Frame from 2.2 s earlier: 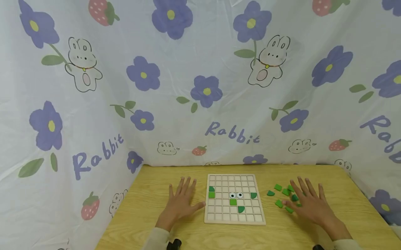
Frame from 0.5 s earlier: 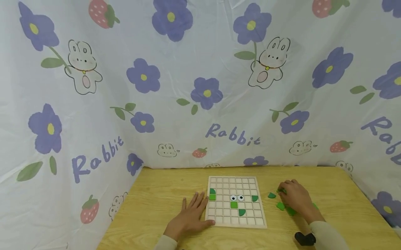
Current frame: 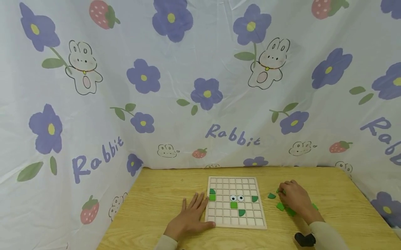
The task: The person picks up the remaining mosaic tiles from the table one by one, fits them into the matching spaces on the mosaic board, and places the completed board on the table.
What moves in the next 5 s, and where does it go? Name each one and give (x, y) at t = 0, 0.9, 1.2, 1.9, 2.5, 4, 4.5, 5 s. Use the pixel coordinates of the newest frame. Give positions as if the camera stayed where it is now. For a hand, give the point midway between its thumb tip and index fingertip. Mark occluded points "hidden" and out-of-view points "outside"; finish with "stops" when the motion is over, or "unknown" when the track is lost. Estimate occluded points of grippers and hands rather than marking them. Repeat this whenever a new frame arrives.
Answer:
light green square tile: (279, 190) (274, 191) (271, 191) (263, 188) (255, 189) (234, 192) (229, 194) (224, 196)
right hand: (272, 193) (266, 191) (264, 190) (254, 190) (247, 189) (227, 193) (222, 195) (217, 195)

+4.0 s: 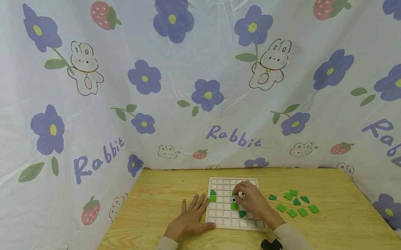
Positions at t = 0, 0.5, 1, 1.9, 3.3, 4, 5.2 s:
light green square tile: (235, 193) (230, 195) (225, 197) (220, 199) stops
right hand: (228, 194) (222, 196) (218, 196) (213, 198) (214, 200) (215, 201) (243, 195)

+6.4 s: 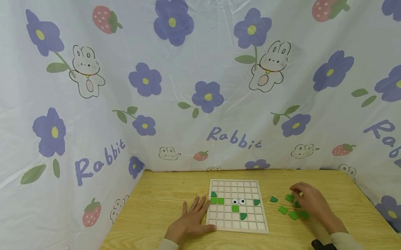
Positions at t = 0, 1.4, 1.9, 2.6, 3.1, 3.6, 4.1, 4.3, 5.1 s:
light green square tile: (294, 194) (295, 194) (294, 194) (289, 193) (282, 192) (274, 192) (265, 192) (263, 192) (251, 192)
right hand: (283, 192) (286, 195) (285, 195) (280, 194) (273, 194) (266, 192) (258, 192) (255, 192) (244, 192)

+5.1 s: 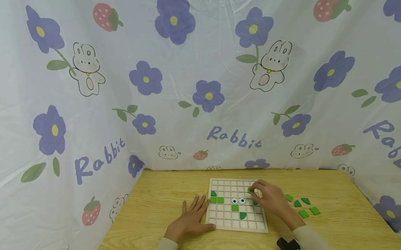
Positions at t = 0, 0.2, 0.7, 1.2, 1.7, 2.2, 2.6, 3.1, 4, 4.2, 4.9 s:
light green square tile: (251, 192) (248, 192) (242, 193) (238, 194) (234, 195) (229, 197) (228, 199) stops
right hand: (243, 192) (242, 193) (237, 194) (232, 195) (227, 197) (223, 199) (221, 200) (221, 201) (221, 201) (221, 201) (228, 199)

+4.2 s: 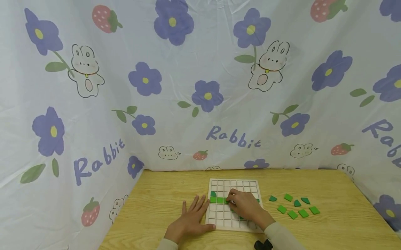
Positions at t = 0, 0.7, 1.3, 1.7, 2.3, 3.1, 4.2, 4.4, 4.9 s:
right hand: (221, 201) (227, 199) (245, 193) (256, 192) (273, 194) (280, 199) (279, 200) (279, 200) (274, 197)

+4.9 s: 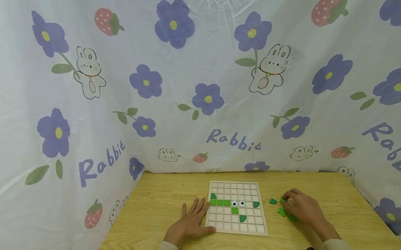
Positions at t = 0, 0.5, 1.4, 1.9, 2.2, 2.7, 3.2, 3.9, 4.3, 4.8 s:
light green square tile: (283, 200) (275, 198) (264, 197) (259, 197) (256, 199) (251, 202) (249, 203) stops
right hand: (275, 201) (268, 198) (257, 197) (253, 197) (250, 199) (245, 201) (242, 203) stops

